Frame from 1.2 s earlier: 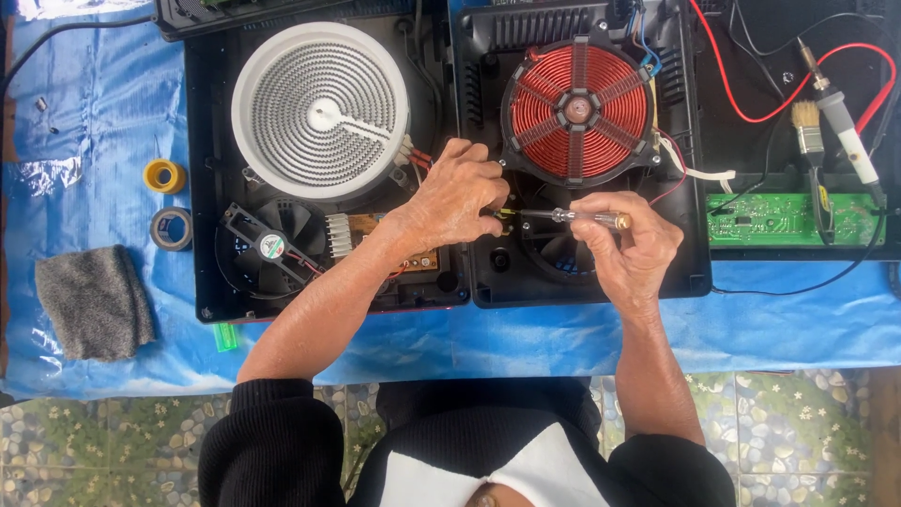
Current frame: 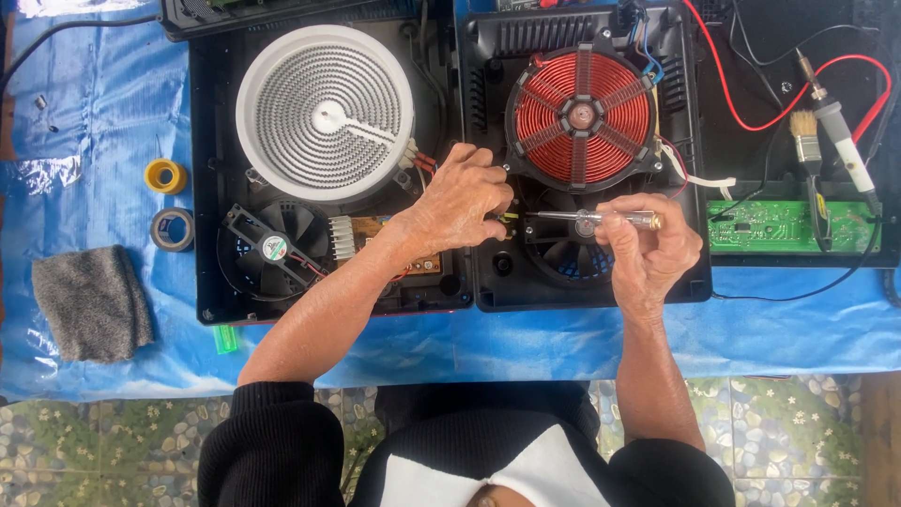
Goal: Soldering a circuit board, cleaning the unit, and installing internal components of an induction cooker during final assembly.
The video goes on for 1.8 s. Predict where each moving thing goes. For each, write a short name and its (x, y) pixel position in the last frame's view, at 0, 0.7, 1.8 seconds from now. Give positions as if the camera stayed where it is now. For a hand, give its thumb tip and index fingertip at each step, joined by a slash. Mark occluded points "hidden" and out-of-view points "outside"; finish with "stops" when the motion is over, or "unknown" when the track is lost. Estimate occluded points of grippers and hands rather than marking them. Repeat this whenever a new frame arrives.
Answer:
left hand: (505, 242)/(489, 215) (504, 241)/(490, 216) (617, 341)/(631, 340)

